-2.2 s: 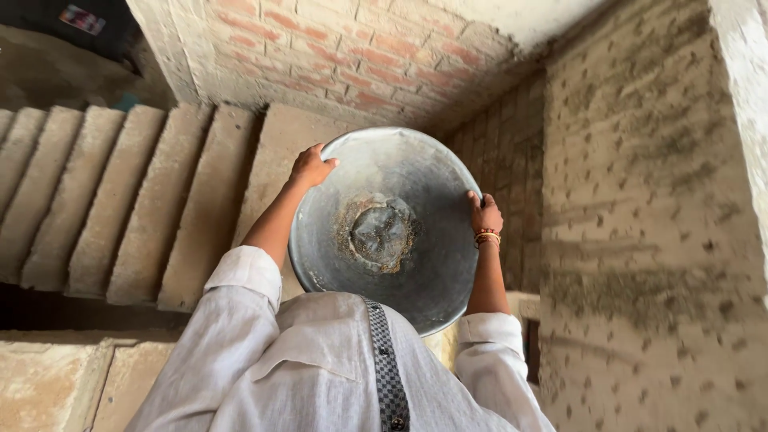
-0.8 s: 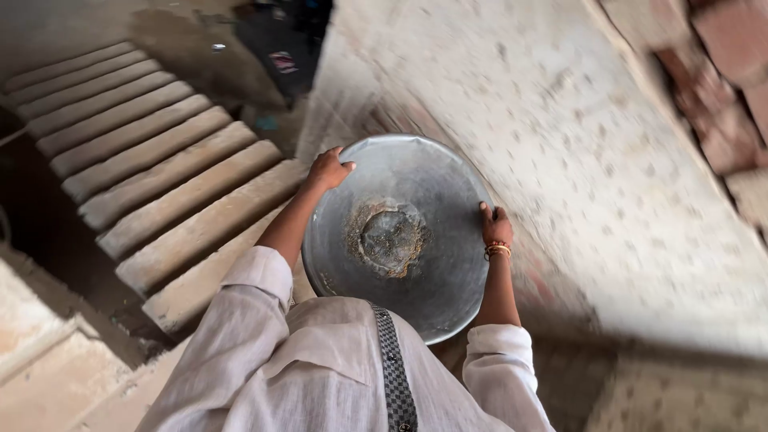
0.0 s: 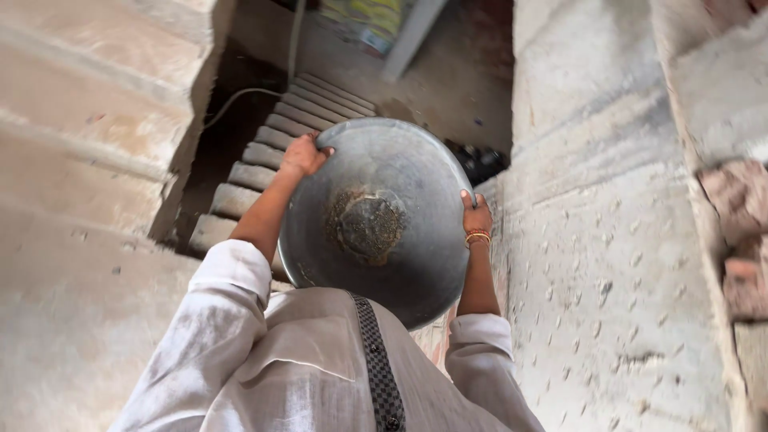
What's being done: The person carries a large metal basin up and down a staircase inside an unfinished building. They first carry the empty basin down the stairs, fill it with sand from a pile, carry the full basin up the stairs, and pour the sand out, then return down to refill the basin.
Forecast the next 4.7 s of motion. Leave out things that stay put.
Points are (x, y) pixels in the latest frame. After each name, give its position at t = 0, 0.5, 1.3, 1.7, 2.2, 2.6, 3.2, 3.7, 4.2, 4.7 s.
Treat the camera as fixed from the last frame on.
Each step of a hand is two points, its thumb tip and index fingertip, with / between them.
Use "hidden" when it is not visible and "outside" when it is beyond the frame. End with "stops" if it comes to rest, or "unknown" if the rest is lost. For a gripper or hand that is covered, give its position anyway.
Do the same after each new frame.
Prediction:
empty metal basin: (376, 223) (293, 219) (189, 223) (75, 237) outside outside outside outside outside outside
left hand: (333, 148)/(317, 130) (210, 175)/(180, 164) (53, 206)/(25, 204) outside outside outside outside outside outside outside
right hand: (462, 188)/(478, 193) (357, 145)/(370, 143) (220, 122)/(239, 112) (75, 111)/(102, 98) outside outside outside outside outside outside

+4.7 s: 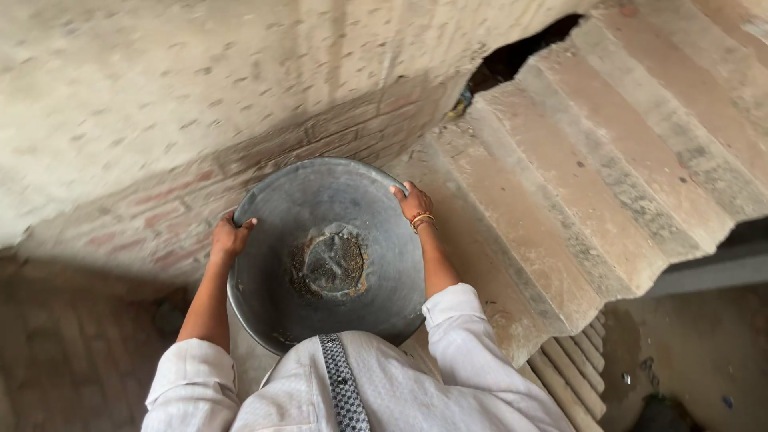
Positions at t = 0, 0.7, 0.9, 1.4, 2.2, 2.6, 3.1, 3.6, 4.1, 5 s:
empty metal basin: (329, 258) (432, 252) (449, 273) (444, 342) (487, 334) (518, 312) (519, 307) (523, 286) (552, 228) (563, 204)
left hand: (256, 218)/(231, 210) (420, 178)/(412, 164) (450, 198)/(447, 188) (478, 270)/(479, 257) (518, 261)/(517, 246) (542, 237)/(536, 226) (540, 233)/(535, 216) (535, 216)/(530, 205) (544, 161)/(534, 155) (564, 138)/(554, 132)
right hand: (390, 186)/(406, 180) (527, 256)/(538, 269) (543, 300)/(550, 317) (535, 415)/outside (584, 406)/(590, 431) (615, 365)/(620, 385) (612, 349)/(609, 366) (615, 314)/(617, 334) (654, 239)/(660, 257) (666, 227)/(669, 246)

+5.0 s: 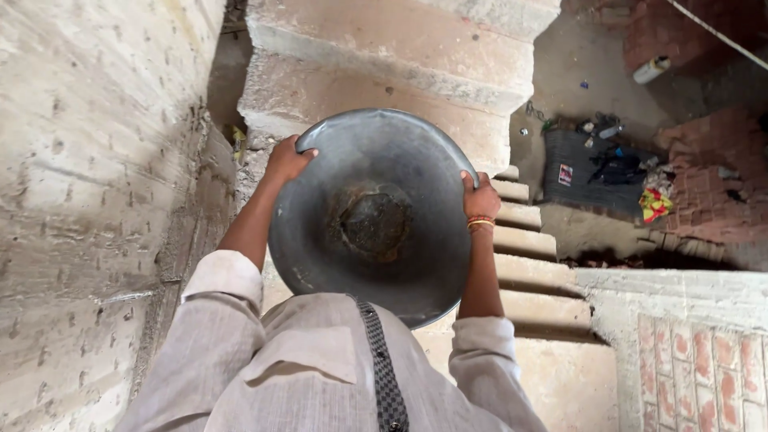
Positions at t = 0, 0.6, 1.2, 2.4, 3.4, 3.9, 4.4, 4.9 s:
empty metal basin: (372, 217) (414, 267) (440, 287) outside outside outside outside outside
left hand: (318, 150)/(304, 142) (381, 190)/(367, 177) (429, 210)/(418, 186) (473, 413)/(486, 394) outside outside outside outside
right hand: (463, 170)/(475, 176) (501, 240)/(510, 247) (532, 290)/(537, 298) outside outside outside outside outside

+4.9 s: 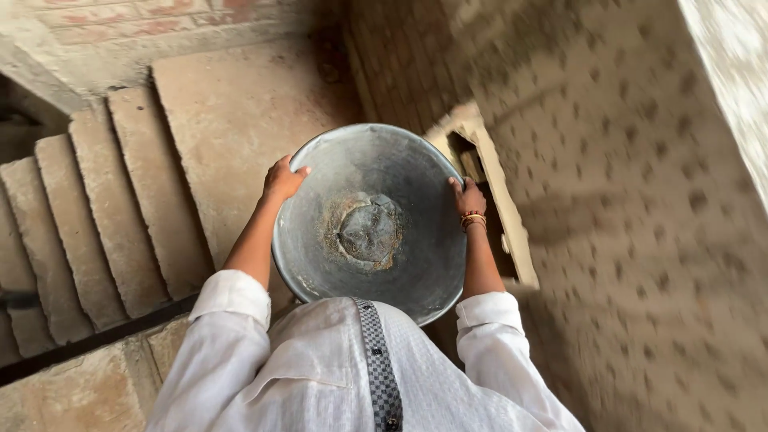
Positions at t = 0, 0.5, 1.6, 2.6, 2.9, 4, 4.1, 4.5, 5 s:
empty metal basin: (371, 226) (356, 172) (258, 116) (239, 92) stops
left hand: (310, 169)/(296, 162) (293, 149)/(286, 160) (245, 132)/(245, 134) (284, 109)/(271, 98) (331, 9)/outside (474, 86)/(477, 110) (469, 127)/(488, 133) (469, 183)/(453, 215) (481, 325)/(503, 336)
right hand: (449, 176)/(463, 177) (425, 111)/(435, 121) (332, 189)/(336, 199) (316, 165)/(316, 173) (327, 124)/(323, 138) (466, 145)/(454, 142) (480, 161)/(463, 136) (496, 179)/(540, 195) (460, 337)/(485, 309)

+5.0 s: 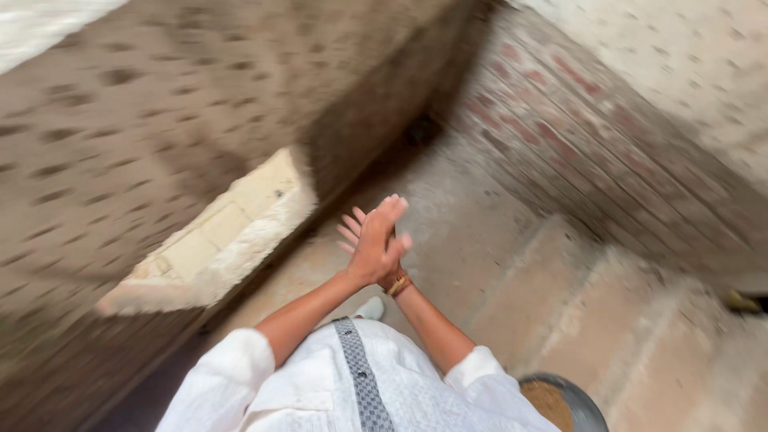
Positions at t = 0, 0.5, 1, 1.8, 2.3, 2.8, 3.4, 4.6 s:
metal basin filled with sand: (558, 410) (558, 410) (558, 410) (558, 410) (558, 410) (558, 410) (558, 410) outside
left hand: (402, 234)/(397, 202) (479, 202)/(478, 222) (571, 190)/(575, 200) (592, 223)/(574, 264) (621, 305)/(608, 309) (646, 410)/(613, 421) (539, 398)/(525, 382) (544, 380)/(524, 367)
right hand: (405, 226)/(365, 206) (563, 233)/(554, 193) (575, 215)/(551, 200) (578, 265)/(571, 271) (693, 375)/(668, 334) (594, 422)/(574, 398) outside outside

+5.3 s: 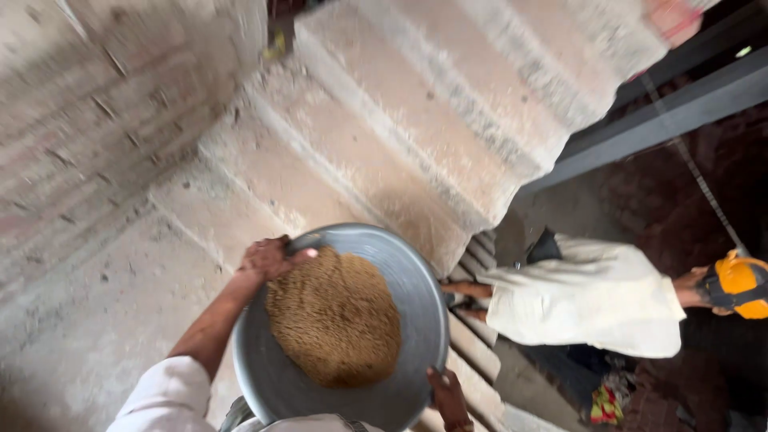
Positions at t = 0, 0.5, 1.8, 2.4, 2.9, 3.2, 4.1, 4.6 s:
metal basin filled with sand: (342, 330) (400, 327) (371, 319) (385, 304) (413, 258) (415, 225) (414, 130) (447, 82)
left hand: (310, 250)/(284, 250) (414, 235)/(384, 218) (412, 221)/(369, 214) (428, 205)/(387, 200) (444, 146)/(404, 157) (441, 109)/(396, 124) (418, 6)/(376, 36) outside
right hand: (429, 367)/(436, 371) (462, 413)/(464, 409) (451, 247)/(472, 248) (464, 236)/(482, 241) (494, 180)/(504, 190) (493, 139)/(506, 151) (472, 34)/(484, 68) outside/(538, 22)

